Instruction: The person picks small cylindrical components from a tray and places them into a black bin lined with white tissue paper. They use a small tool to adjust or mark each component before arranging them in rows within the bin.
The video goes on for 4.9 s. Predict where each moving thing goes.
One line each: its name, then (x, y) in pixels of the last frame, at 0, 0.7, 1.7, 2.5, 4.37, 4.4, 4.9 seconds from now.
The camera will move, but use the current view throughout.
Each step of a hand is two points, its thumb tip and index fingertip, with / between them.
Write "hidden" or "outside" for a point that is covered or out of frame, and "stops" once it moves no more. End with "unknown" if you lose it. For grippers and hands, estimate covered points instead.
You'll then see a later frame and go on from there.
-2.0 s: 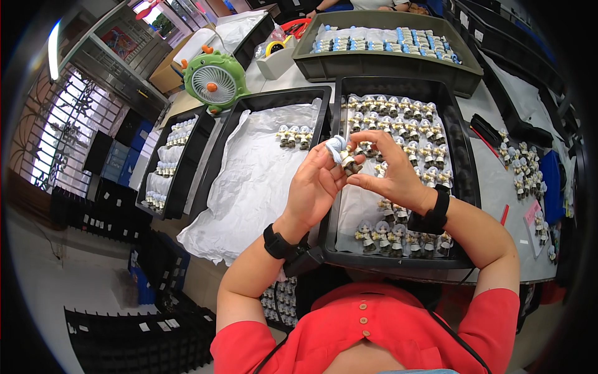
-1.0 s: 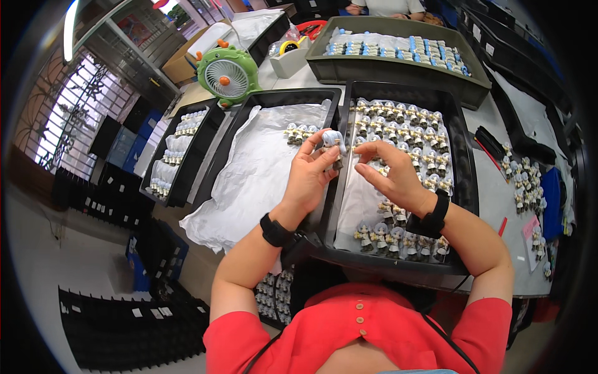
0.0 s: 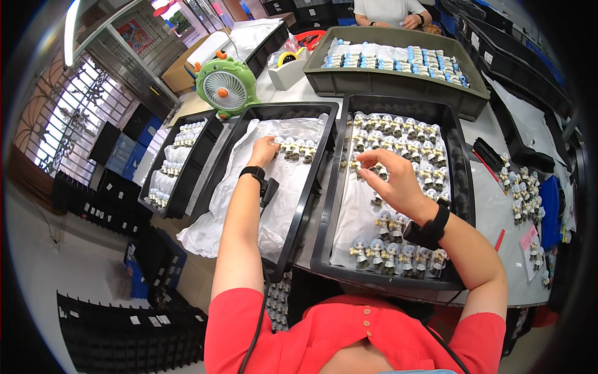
small white-haired figurine: (377, 196) (375, 187) (352, 175) (352, 175) (351, 181) (351, 181) (350, 188)
left hand: (278, 146)/(273, 140) (367, 192)/(373, 173) (345, 171)/(348, 155) (335, 167)/(348, 154) (355, 186)/(353, 157) (355, 186)/(354, 158) (343, 193)/(363, 163)
right hand: (365, 172)/(363, 160) (376, 201)/(376, 180) (358, 197)/(356, 147) (356, 199)/(359, 143) (351, 204)/(350, 157) stops

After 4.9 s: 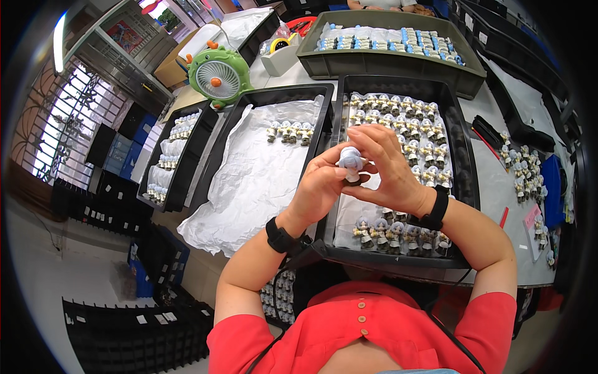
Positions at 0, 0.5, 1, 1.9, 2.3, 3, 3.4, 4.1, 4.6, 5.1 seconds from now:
small white-haired figurine: (351, 165) (346, 162) (346, 159) (346, 159) (346, 157) (346, 154) (346, 154) (343, 149) (343, 148) (303, 126)
left hand: (345, 170)/(363, 140) (332, 155)/(358, 139) (328, 141)/(360, 137) (326, 139)/(358, 137) (326, 139)/(357, 137) (326, 139)/(355, 136) (329, 140)/(353, 136) (322, 139)/(340, 125) (349, 151)/(345, 131) (307, 126)/(302, 113)
right hand: (351, 186)/(351, 132) (350, 189)/(349, 131) (352, 185)/(351, 126) (352, 184)/(350, 131) (352, 183)/(349, 131) (354, 180)/(350, 133) (354, 177)/(349, 137) (360, 169)/(349, 135) (358, 168)/(349, 138) (363, 165)/(354, 137)

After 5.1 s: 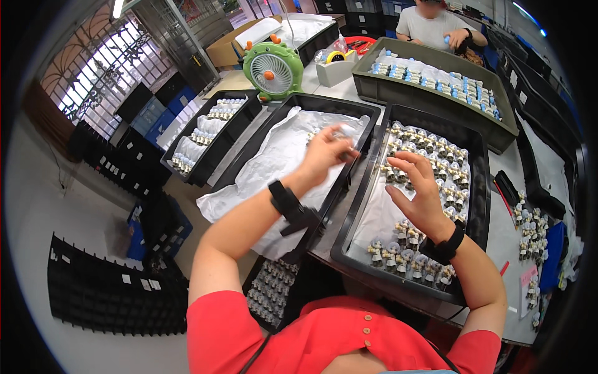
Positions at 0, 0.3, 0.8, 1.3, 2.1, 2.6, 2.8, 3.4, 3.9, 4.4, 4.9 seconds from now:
small white-haired figurine: (345, 140) (290, 122) (295, 136) (300, 133) (305, 134) stops
small white-haired figurine: (402, 231) (402, 231) (402, 231) (402, 224) (400, 177) (391, 179) (390, 178) (390, 179) (400, 166) (394, 175) (393, 174)
left hand: (349, 141)/(346, 128) (295, 125)/(290, 118) (299, 139)/(294, 136) (305, 130)/(297, 120) (386, 182)/(380, 152) (391, 195)/(390, 160) (391, 191)/(389, 160) (388, 198)/(384, 167) (330, 91)/(329, 81) (311, 81)/(306, 70) (306, 78)/(303, 73)
right hand: (392, 189)/(392, 162) (394, 185)/(394, 160) (399, 181)/(399, 158) (398, 235)/(401, 217) (393, 183)/(408, 141) (388, 192)/(400, 147) (386, 191)/(397, 149) (390, 190)/(399, 153) (397, 182)/(411, 147) (395, 201)/(409, 164) (396, 198)/(409, 163)

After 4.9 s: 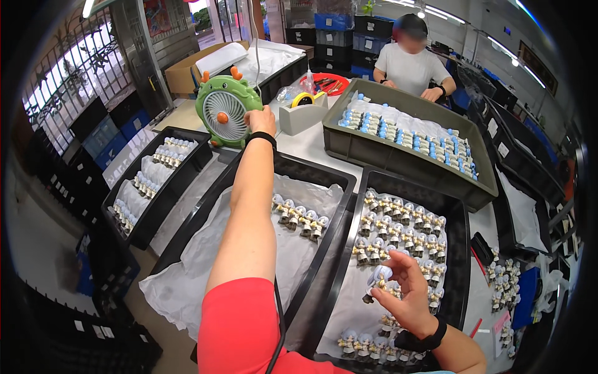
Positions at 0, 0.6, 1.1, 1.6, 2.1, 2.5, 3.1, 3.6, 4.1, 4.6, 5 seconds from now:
small white-haired figurine: (377, 282) (376, 278) (383, 270) (374, 283) (365, 286) (368, 285) (372, 285) (365, 299) (365, 294) stops
left hand: (267, 123)/(264, 116) (320, 141)/(319, 123) (385, 283)/(383, 236) (380, 302)/(379, 258) (370, 292)/(367, 256) (360, 277)/(366, 255) (360, 280)/(369, 257) (374, 293)/(383, 275) (363, 284)/(382, 269) (361, 276)/(382, 269) (360, 274)/(382, 268)
right hand: (373, 293)/(391, 253) (373, 288)/(390, 249) (378, 279)/(405, 239) (369, 292)/(391, 253) (358, 309)/(385, 259) (359, 307)/(390, 254) (366, 305)/(399, 256) (358, 311)/(381, 276) (358, 313)/(390, 261) (356, 313)/(384, 260) (355, 313)/(383, 260)

